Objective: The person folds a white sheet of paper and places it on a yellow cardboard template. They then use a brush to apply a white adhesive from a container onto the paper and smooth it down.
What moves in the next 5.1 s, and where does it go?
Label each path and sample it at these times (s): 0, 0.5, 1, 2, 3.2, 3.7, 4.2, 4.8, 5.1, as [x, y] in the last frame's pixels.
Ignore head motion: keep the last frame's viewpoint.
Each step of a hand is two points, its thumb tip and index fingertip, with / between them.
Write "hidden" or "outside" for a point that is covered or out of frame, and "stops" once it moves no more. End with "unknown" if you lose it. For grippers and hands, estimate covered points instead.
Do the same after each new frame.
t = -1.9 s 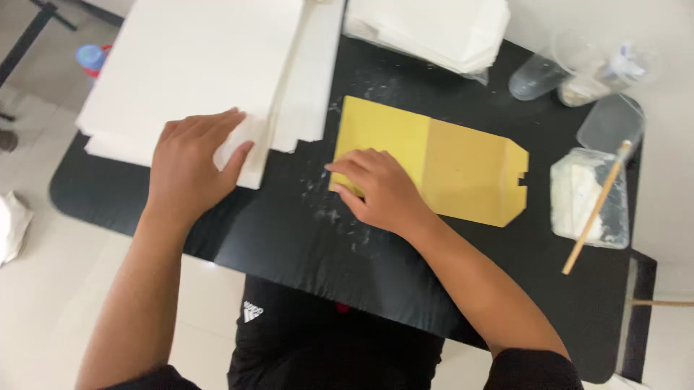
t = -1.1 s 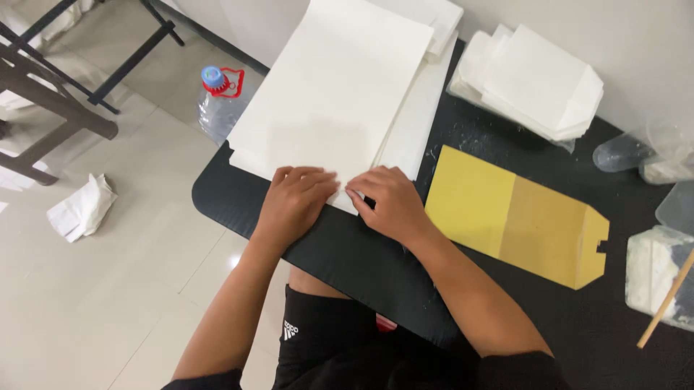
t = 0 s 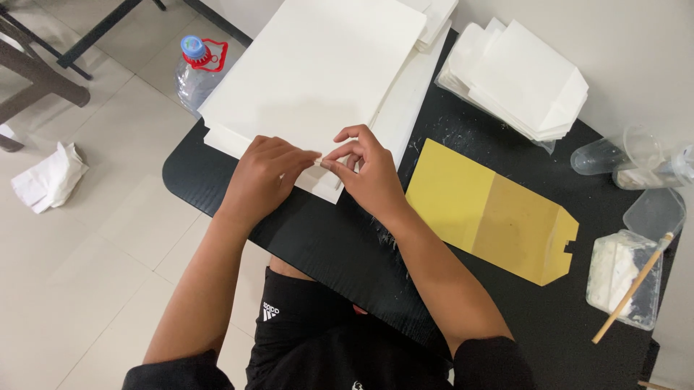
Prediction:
white sheet of paper: [317, 76] [313, 76] [331, 99] [519, 173] [568, 207] [567, 232] [639, 255] outside outside
yellow cardboard template: [490, 212] [490, 212] [490, 212] [490, 212] [490, 212] [490, 212] [490, 212] [483, 228] [521, 234]
left hand: [311, 160]/[317, 159] [320, 156]/[320, 153] [335, 154]/[326, 177] [485, 51]/[468, 75] [571, 244]/[576, 234] [561, 218]/[545, 164] [540, 205]/[548, 180] [555, 226]/[560, 219] [604, 196]/[598, 196]
right hand: [323, 163]/[337, 143] [336, 154]/[339, 138] [389, 146]/[391, 145] [589, 244]/[609, 229] [588, 233]/[564, 221] [591, 240]/[607, 230] [674, 275]/[690, 262] outside outside

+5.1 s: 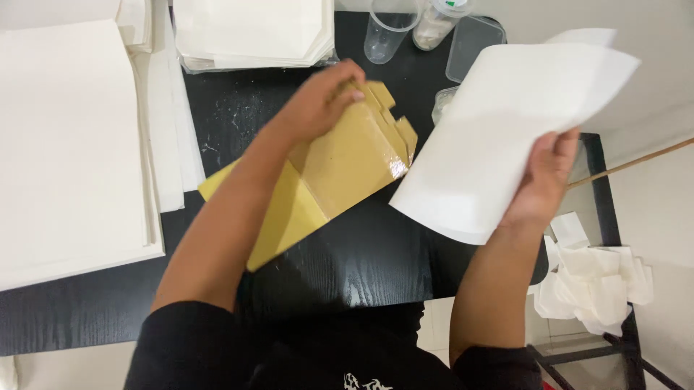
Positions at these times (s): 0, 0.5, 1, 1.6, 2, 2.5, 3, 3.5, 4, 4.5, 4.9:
white sheet of paper: [501, 135] [308, 161] [219, 140] [283, 139] [298, 136] [349, 182] [217, 149] stops
yellow cardboard template: [320, 173] [218, 170] [216, 184] [248, 183] [247, 182] [297, 185] [318, 196] stops
left hand: [363, 90]/[360, 93] [126, 68]/[131, 66] [134, 85]/[140, 84] [172, 87]/[172, 86] [166, 86]/[166, 83] [245, 93]/[242, 93] [274, 116]/[268, 115] [309, 172]/[304, 156] outside unknown
right hand: [547, 136]/[564, 109] [368, 116]/[390, 97] [319, 102]/[326, 87] [345, 101]/[347, 95] [381, 109]/[399, 85] [356, 129]/[359, 101] [358, 125]/[358, 102] [356, 134]/[352, 124] [342, 173]/[337, 164] [344, 156]/[342, 131] [353, 132]/[351, 109]

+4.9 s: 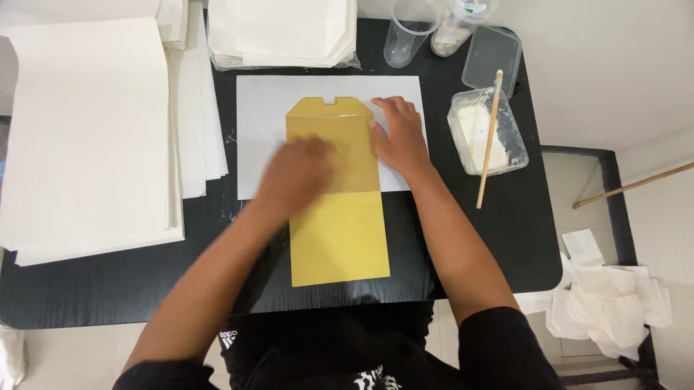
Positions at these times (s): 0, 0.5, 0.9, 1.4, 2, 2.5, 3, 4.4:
left hand: [332, 174]/[331, 152] [319, 104]/[316, 99] [310, 102]/[305, 101] [315, 105]/[308, 104] [319, 107]/[314, 106] stops
right hand: [374, 127]/[372, 105] [378, 125]/[376, 103] [383, 117]/[379, 100] [382, 117]/[380, 98] [383, 117]/[380, 98] stops

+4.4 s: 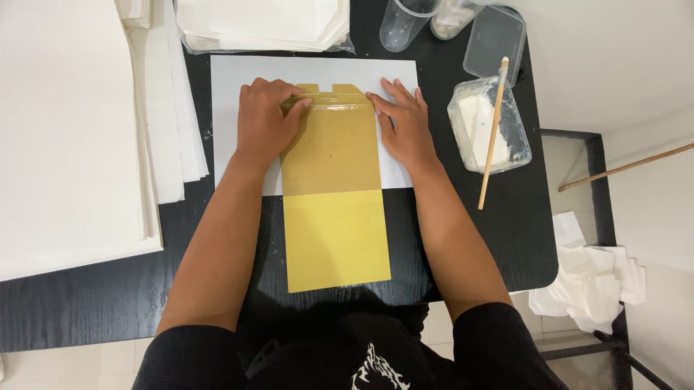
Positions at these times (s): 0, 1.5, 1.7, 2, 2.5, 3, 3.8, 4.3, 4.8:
white sheet of paper: [226, 122] [250, 114] [249, 115] [245, 118] [241, 118] [243, 118] [348, 114] [356, 158] [355, 86]
left hand: [307, 100]/[304, 97] [344, 137]/[343, 101] [345, 137]/[343, 103] [344, 138]/[343, 103] [328, 112]/[336, 94] [329, 107]/[331, 100] [335, 124]/[333, 102] [381, 110]/[379, 82] [383, 160]/[387, 116]
right hand: [382, 111]/[366, 95] [401, 106]/[433, 68] [408, 115]/[435, 74] [402, 117]/[412, 120] [346, 114]/[356, 122] [336, 121]/[340, 126] [366, 177]/[369, 134] [369, 179]/[386, 155] [372, 179]/[393, 158]

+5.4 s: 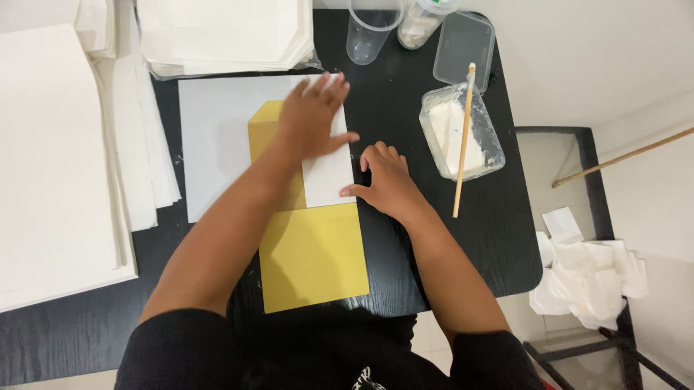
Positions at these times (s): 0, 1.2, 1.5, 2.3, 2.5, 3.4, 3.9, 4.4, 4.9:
white sheet of paper: [325, 173] [321, 135] [321, 138] [331, 143] [344, 144] [335, 149] [335, 149] [260, 168] [264, 160]
yellow cardboard template: [310, 212] [310, 212] [311, 215] [317, 226] [331, 226] [323, 228] stops
left hand: [360, 140]/[348, 91] [327, 203]/[333, 178] [314, 205]/[316, 179] [326, 215]/[328, 187] [337, 215]/[338, 188] [330, 210]/[337, 183] [332, 212]/[336, 185] [267, 148]/[234, 104] [259, 146]/[255, 112]
right hand: [346, 195]/[366, 173] [346, 196]/[364, 166] [347, 172]/[359, 147] [362, 167]/[365, 153] [376, 169]/[379, 148] [343, 111]/[357, 81] [328, 132]/[331, 99] stops

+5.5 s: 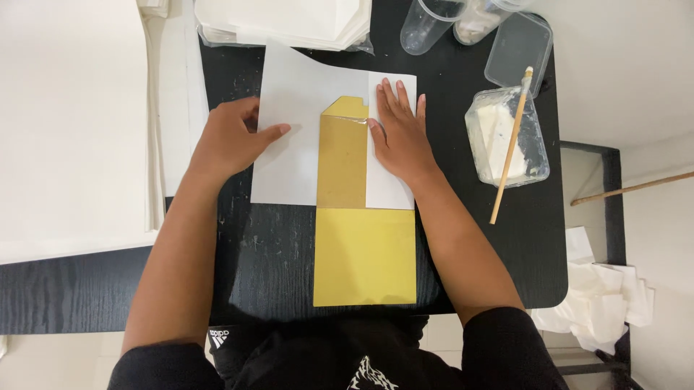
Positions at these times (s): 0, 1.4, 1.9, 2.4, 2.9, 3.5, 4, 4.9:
white sheet of paper: [298, 135] [369, 106] [374, 137] [373, 135] [373, 135] [371, 125] [376, 125] [369, 142]
yellow cardboard template: [364, 214] [364, 214] [364, 214] [364, 214] [364, 214] [373, 246] stops
left hand: [287, 131]/[271, 104] [372, 137]/[367, 142] [367, 168]/[368, 122] [374, 168]/[369, 113] [383, 209]/[383, 142] [391, 211]/[384, 146] [389, 177]/[388, 145] [350, 197]/[343, 151]
right hand: [371, 119]/[377, 89] [378, 121]/[378, 87] [390, 112]/[393, 79] [381, 111]/[388, 81] [386, 111]/[394, 81] [382, 112]/[396, 80] [385, 112]/[396, 80] [380, 113]/[377, 89]

